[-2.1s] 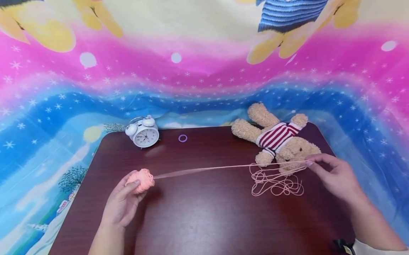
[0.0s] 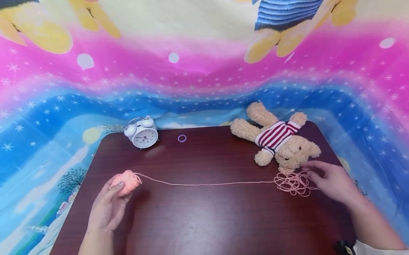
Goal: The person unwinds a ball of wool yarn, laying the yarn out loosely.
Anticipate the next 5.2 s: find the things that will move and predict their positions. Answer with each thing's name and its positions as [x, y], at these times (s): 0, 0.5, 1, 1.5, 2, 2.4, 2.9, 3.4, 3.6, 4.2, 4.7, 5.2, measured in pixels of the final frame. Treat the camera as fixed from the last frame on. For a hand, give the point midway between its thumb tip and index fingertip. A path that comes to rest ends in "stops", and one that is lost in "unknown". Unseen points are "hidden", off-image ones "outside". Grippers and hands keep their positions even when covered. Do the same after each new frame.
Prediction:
ball of pink yarn: [125, 183] [137, 179] [146, 178] [159, 178] [169, 178] [170, 177] [163, 176] [154, 177] [150, 178] [141, 179] [134, 180] [129, 180]
left hand: [122, 178] [132, 176] [141, 174] [153, 173] [164, 173] [163, 171] [158, 172] [149, 172] [145, 172] [136, 174] [128, 175] [122, 176]
right hand: [300, 168] [266, 163] [235, 165] [203, 171] [179, 176] [179, 178] [190, 178] [206, 179] [213, 177] [241, 171] [268, 170] [299, 165]

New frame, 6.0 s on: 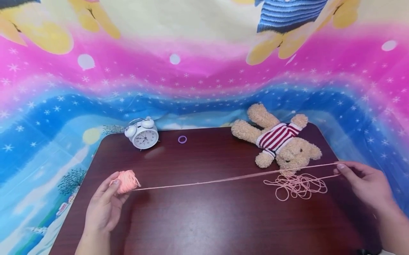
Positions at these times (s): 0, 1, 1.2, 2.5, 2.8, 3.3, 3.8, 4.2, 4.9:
ball of pink yarn: [125, 181] [122, 189] [125, 191] [121, 184] [124, 183] [130, 182] [138, 179] [147, 178] [161, 176]
left hand: [117, 176] [114, 180] [116, 181] [119, 179] [122, 177] [128, 176] [137, 173] [146, 172] [159, 171]
right hand: [332, 165] [353, 157] [355, 155] [307, 169] [291, 166] [258, 163] [225, 169] [204, 177] [171, 193]

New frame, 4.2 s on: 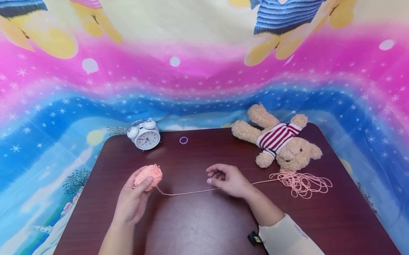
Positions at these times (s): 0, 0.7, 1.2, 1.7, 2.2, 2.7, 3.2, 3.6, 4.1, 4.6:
ball of pink yarn: [148, 177] [162, 175] [161, 176] [161, 176] [156, 179] [150, 181] [141, 183] [134, 184] [127, 186] [120, 187]
left hand: [148, 172] [160, 171] [159, 171] [159, 171] [154, 173] [150, 176] [141, 177] [134, 178] [127, 178] [119, 181]
right hand: [204, 176] [172, 192] [171, 196] [167, 194] [186, 186] [210, 173] [235, 169] [255, 169] [279, 167] [304, 165]

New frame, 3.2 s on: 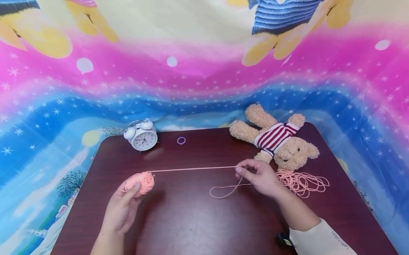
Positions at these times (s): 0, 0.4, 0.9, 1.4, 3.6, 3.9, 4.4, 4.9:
ball of pink yarn: [139, 184] [131, 186] [125, 187] [118, 189] [104, 190] [109, 189] [115, 188] [123, 185]
left hand: [139, 178] [131, 180] [124, 180] [117, 183] [103, 184] [107, 183] [114, 181] [122, 179]
right hand: [233, 170] [254, 169] [277, 167] [302, 165] [308, 173] [297, 174] [281, 171] [251, 169]

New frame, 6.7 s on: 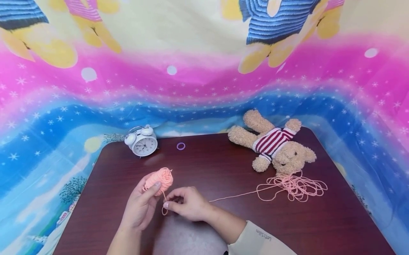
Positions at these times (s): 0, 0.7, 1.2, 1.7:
ball of pink yarn: [158, 181] [154, 186] [148, 185] [144, 188]
left hand: [157, 177] [154, 181] [147, 181] [142, 183]
right hand: [162, 204] [185, 177] [205, 169] [225, 168]

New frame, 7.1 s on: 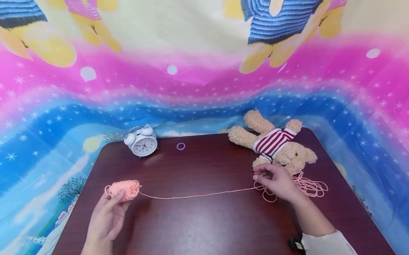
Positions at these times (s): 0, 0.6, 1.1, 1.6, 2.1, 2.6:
ball of pink yarn: [124, 191] [134, 187] [146, 185] [155, 184] [155, 185] [149, 186]
left hand: [120, 186] [132, 182] [143, 181] [153, 180] [153, 180] [147, 181]
right hand: [251, 174] [217, 180] [192, 186] [173, 190] [169, 191] [185, 188]

